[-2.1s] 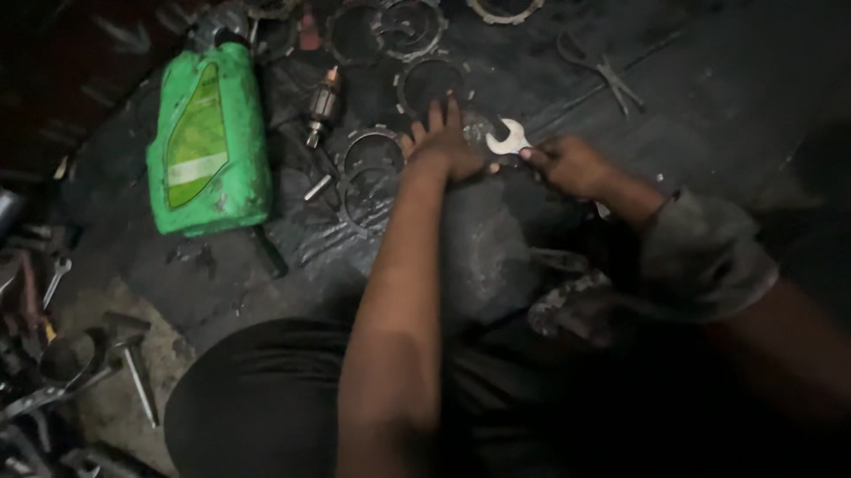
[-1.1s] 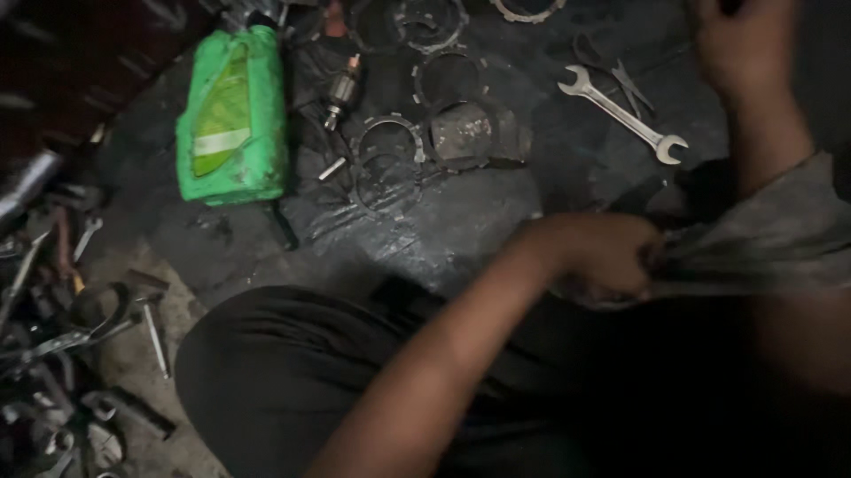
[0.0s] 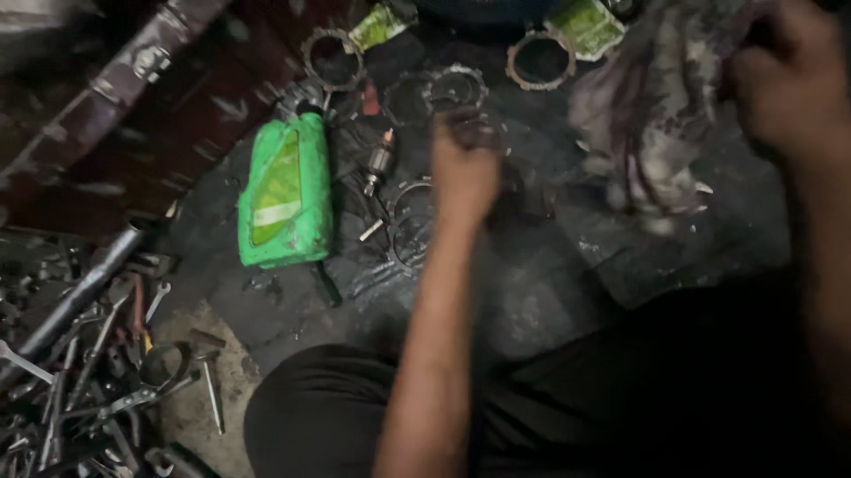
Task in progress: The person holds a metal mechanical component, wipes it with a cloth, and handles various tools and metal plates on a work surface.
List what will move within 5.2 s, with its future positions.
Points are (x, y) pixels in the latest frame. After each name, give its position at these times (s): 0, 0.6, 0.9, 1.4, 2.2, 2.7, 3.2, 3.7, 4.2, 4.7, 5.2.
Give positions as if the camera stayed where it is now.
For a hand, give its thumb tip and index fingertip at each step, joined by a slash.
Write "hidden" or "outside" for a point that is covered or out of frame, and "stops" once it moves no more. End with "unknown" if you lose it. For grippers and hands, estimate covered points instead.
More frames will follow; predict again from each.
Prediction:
stained grey cloth rag: (652, 113) outside outside (567, 156) (589, 196) (569, 163) (582, 185) (593, 171) (623, 145) (584, 178) (577, 171)
metal motor armature with copper end: (379, 161) (379, 161) (395, 145) (479, 178) (509, 182) (528, 184) (533, 175) (538, 165) (543, 153) (551, 157) (542, 167)
left hand: (490, 124)/(474, 105) (417, 170)/(377, 120) (408, 174)/(378, 141) (466, 167)/(445, 140) (565, 165)/(542, 187) (525, 150)/(541, 189) (554, 158)/(540, 182) (582, 152)/(556, 174) (522, 134)/(537, 168) (535, 143)/(552, 175) (535, 146)/(545, 185)
right hand: (739, 62)/(735, 32) (798, 70)/(821, 38) outside (575, 149)/(567, 126) (588, 150)/(584, 168) (582, 170)/(575, 143) (590, 152)/(585, 170) (594, 135)/(586, 156) (634, 113)/(615, 111) (597, 158)/(583, 146) (595, 127)/(592, 144)

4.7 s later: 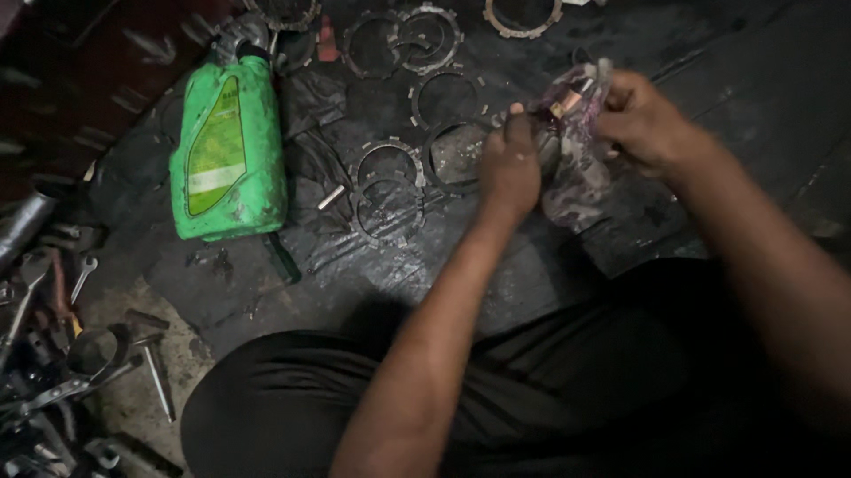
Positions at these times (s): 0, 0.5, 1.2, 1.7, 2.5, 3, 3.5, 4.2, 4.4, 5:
stained grey cloth rag: (580, 153) (571, 143) (560, 132) (549, 121) (567, 140) (555, 123) (590, 90) (551, 149) (552, 142) (546, 163)
metal motor armature with copper end: (545, 130) (536, 143) (528, 138) (522, 135) (543, 138) (538, 137) (557, 147) (505, 71) (510, 76) (523, 83)
left hand: (517, 110)/(534, 146) (517, 114)/(528, 157) (531, 120)/(509, 141) (502, 105)/(501, 130) (567, 149)/(527, 119) (546, 178)/(524, 111) (607, 187)/(579, 136) (496, 67)/(495, 29) (534, 79)/(485, 42) (528, 73)/(517, 54)
right hand: (583, 125)/(569, 111) (582, 90)/(578, 109) (571, 95)/(565, 95) (576, 104)/(566, 91) (581, 102)/(574, 117) (579, 101)/(566, 82) (621, 86)/(619, 70) (565, 105)/(539, 98) (548, 130)/(544, 104) (579, 116)/(569, 114)

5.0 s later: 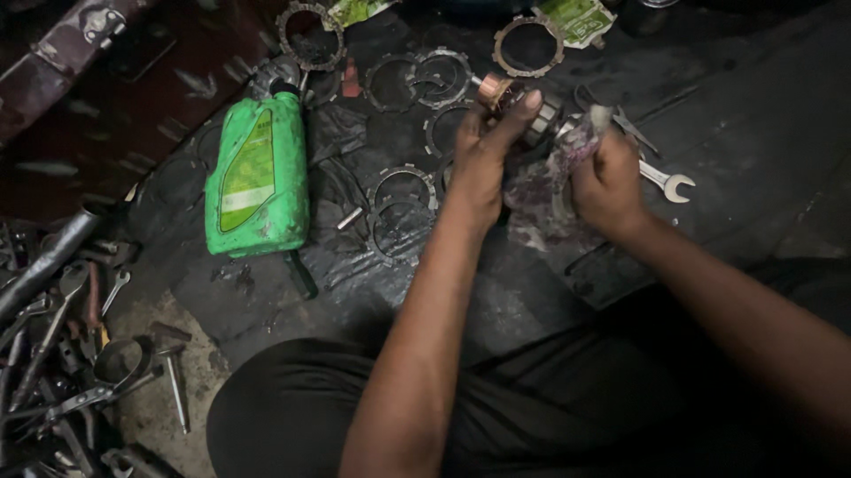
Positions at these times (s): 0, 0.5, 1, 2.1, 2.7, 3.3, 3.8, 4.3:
stained grey cloth rag: (552, 186) (554, 178) (561, 196) (577, 190) (576, 185) (579, 190) (574, 179) (580, 172)
metal motor armature with copper end: (529, 113) (529, 120) (545, 128) (565, 135) (560, 128) (573, 127) (541, 140) (550, 126)
left hand: (534, 104)/(524, 88) (542, 144)/(526, 92) (554, 163)/(551, 103) (560, 123)/(540, 105) (517, 116)/(520, 105) (556, 125)/(541, 102) (499, 110)/(510, 157) (511, 97)/(504, 93)
right hand: (582, 144)/(573, 142) (571, 129)/(560, 115) (582, 117)/(551, 122) (589, 111)/(563, 123) (599, 106)/(587, 116) (609, 100)/(582, 103) (582, 119)/(581, 99) (590, 114)/(585, 91)

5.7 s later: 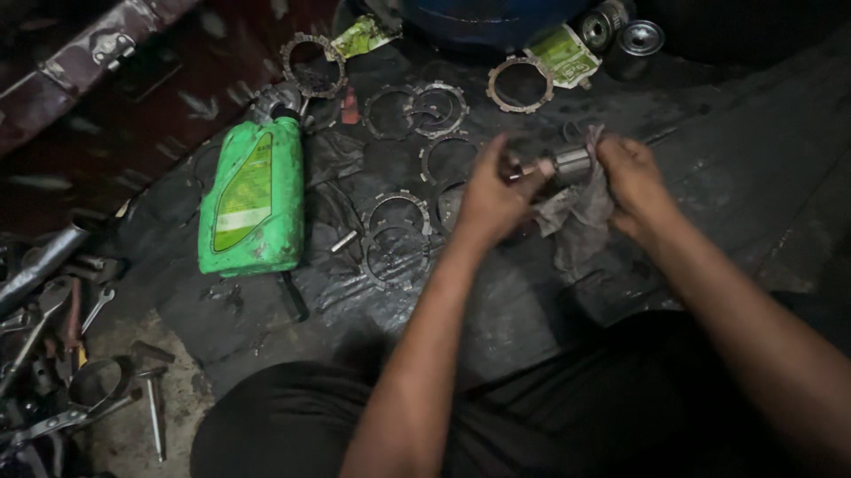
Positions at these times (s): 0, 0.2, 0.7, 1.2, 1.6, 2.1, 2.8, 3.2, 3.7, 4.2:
metal motor armature with copper end: (566, 166) (555, 169) (553, 183) (541, 195) (535, 188) (534, 182) (552, 163) (545, 163) (550, 168) (536, 180)
left hand: (543, 163)/(526, 134) (521, 148)/(517, 177) (523, 168)/(525, 178) (519, 188)/(517, 185) (519, 181)/(508, 182) (511, 166)/(514, 172) (519, 161)/(510, 148) (517, 169)/(515, 146) (519, 160)/(517, 172) (504, 159)/(502, 171)
right hand: (597, 142)/(586, 146) (592, 150)/(581, 144) (585, 154)/(575, 151) (567, 168)/(569, 168) (563, 166)/(558, 161) (570, 159)/(564, 151) (589, 147)/(592, 135) (582, 149)/(587, 140) (586, 146)/(585, 140) (569, 155)/(574, 148)

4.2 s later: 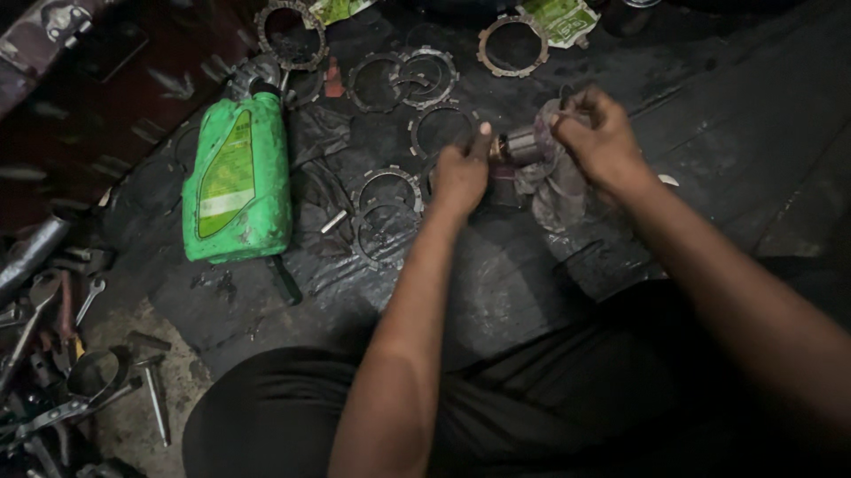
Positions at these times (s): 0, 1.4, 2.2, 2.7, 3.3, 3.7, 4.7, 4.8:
large silver open-ended wrench: (666, 179) (666, 179) (666, 179) (666, 179) (666, 179) (591, 154) (813, 302) (803, 235)
stained grey cloth rag: (558, 179) (542, 181) (536, 167) (664, 164) (605, 222) (615, 234) stops
metal motor armature with copper end: (523, 146) (503, 175) (493, 170) (475, 164) stops
dark clutch plate ring: hidden hidden (419, 161) (411, 158) (402, 155) stops
left hand: (487, 125)/(487, 138) (478, 187)/(458, 156) (490, 192)/(476, 150) (476, 190)/(452, 155) (488, 194)/(463, 154) (483, 192)/(460, 155) (465, 180)/(454, 154) (462, 177)/(454, 155)
right hand: (556, 118)/(562, 110) (532, 153)/(534, 150) (530, 139)/(544, 138) (662, 157)/(666, 161) (651, 187)/(656, 167) (638, 184)/(647, 172) (687, 159)/(746, 112) (740, 125)/(769, 101)

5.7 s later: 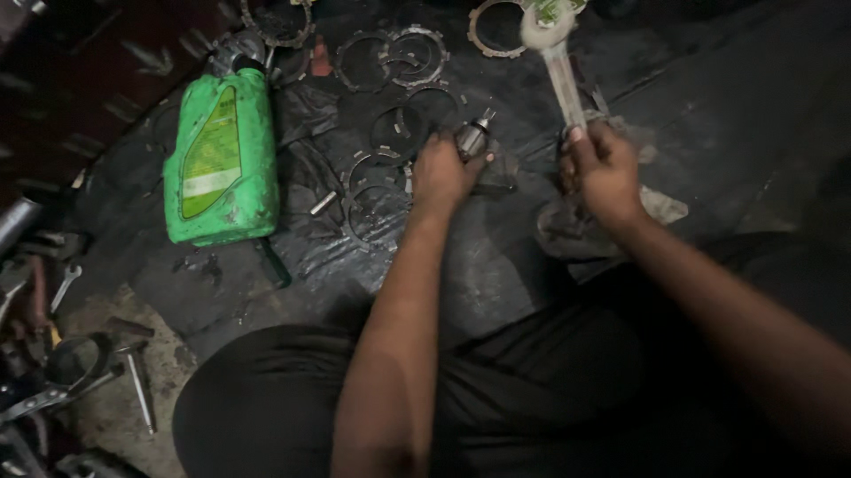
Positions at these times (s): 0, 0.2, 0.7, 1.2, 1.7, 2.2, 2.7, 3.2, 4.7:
large silver open-ended wrench: (569, 106) (520, 145) (559, 93) (531, 127) (528, 164) (558, 116) (628, 71) (523, 151) (571, 123)
left hand: (490, 159)/(456, 132) (489, 161)/(456, 129) (484, 155)/(452, 133) (484, 156)/(453, 134) (485, 147)/(450, 134) (483, 153)/(449, 134) (480, 143)/(451, 145) (459, 138)/(445, 133) (465, 161)/(449, 119)
right hand: (574, 129)/(568, 147) (541, 163)/(547, 187) (562, 128)/(559, 157) (541, 164)/(546, 184) (540, 183)/(545, 202) (558, 140)/(555, 164) (620, 83)/(605, 117) (535, 168)/(541, 182) (508, 173)/(505, 118)

